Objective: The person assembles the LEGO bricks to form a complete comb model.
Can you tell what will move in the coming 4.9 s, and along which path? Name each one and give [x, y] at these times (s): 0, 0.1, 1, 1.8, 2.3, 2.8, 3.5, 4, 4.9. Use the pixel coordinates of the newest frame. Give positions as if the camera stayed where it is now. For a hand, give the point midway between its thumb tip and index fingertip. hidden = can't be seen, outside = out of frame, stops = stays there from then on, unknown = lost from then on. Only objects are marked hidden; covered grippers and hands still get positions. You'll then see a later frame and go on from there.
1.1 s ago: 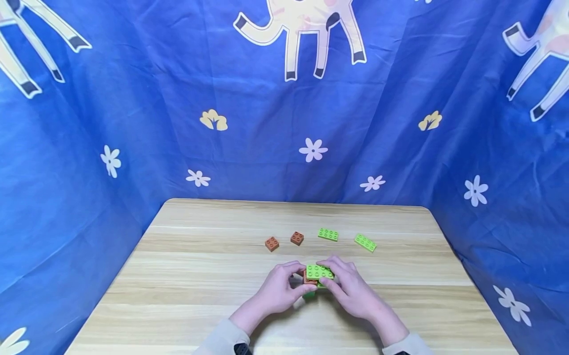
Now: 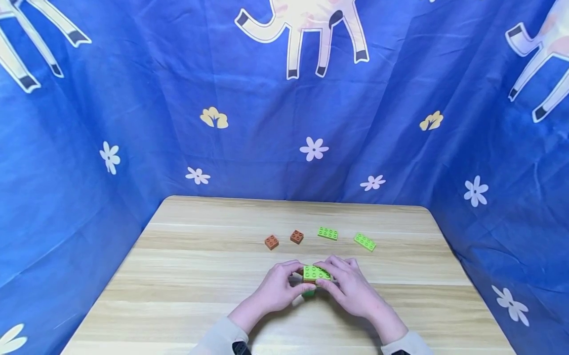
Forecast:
left hand: [300, 282] [299, 283] [301, 274] [300, 275] [300, 275] [300, 275] [299, 275] [299, 274] [269, 244]

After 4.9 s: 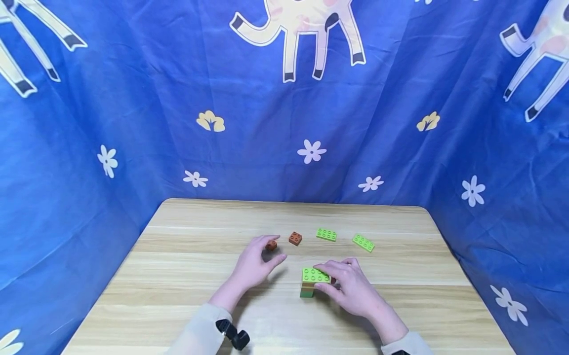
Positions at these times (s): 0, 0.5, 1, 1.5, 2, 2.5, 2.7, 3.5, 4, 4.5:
brown 2x2 LEGO brick: [271, 245] [270, 244] [269, 243] [269, 243] [269, 242] [276, 244] [280, 246] [304, 263] [308, 271] [309, 273]
left hand: [268, 247] [259, 243] [257, 242] [257, 244] [258, 242] [264, 245] [269, 246] [294, 263] [299, 273] [300, 274]

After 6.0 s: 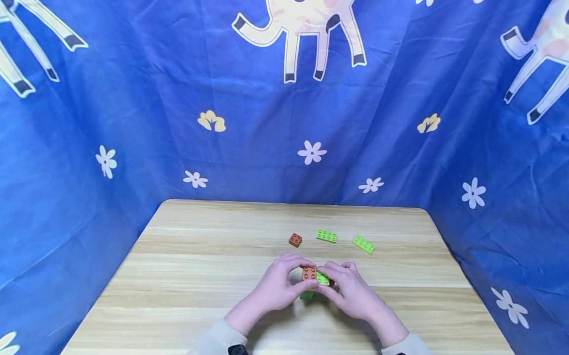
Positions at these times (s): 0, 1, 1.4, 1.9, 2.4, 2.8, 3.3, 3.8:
right hand: [298, 282] [299, 280] [316, 264] [336, 246] [347, 243] stops

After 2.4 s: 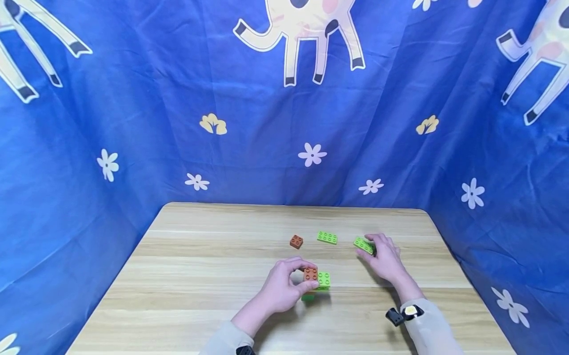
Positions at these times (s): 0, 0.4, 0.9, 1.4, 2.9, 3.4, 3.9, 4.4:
lime green 2x4 LEGO plate: [365, 246] [364, 246] [364, 244] [363, 244] [338, 250] [332, 257] [324, 263] [319, 269]
right hand: [348, 244] [352, 246] [353, 245] [351, 244] [324, 250] [317, 256] [309, 264] [305, 272]

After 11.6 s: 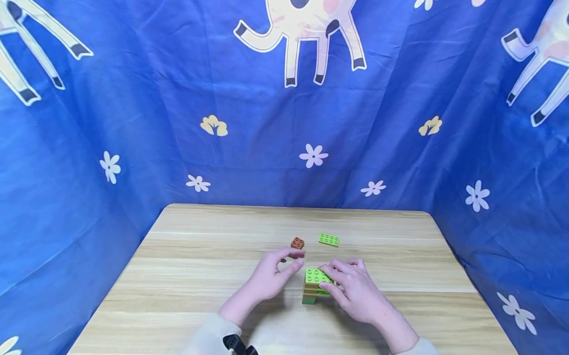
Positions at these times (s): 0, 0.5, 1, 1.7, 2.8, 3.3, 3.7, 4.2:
brown 2x2 LEGO brick: [298, 244] [298, 244] [297, 243] [297, 244] [302, 240] [311, 246] [312, 257] [311, 267]
left hand: [290, 259] [279, 246] [282, 243] [283, 243] [291, 241] [301, 248] [302, 259] [301, 270]

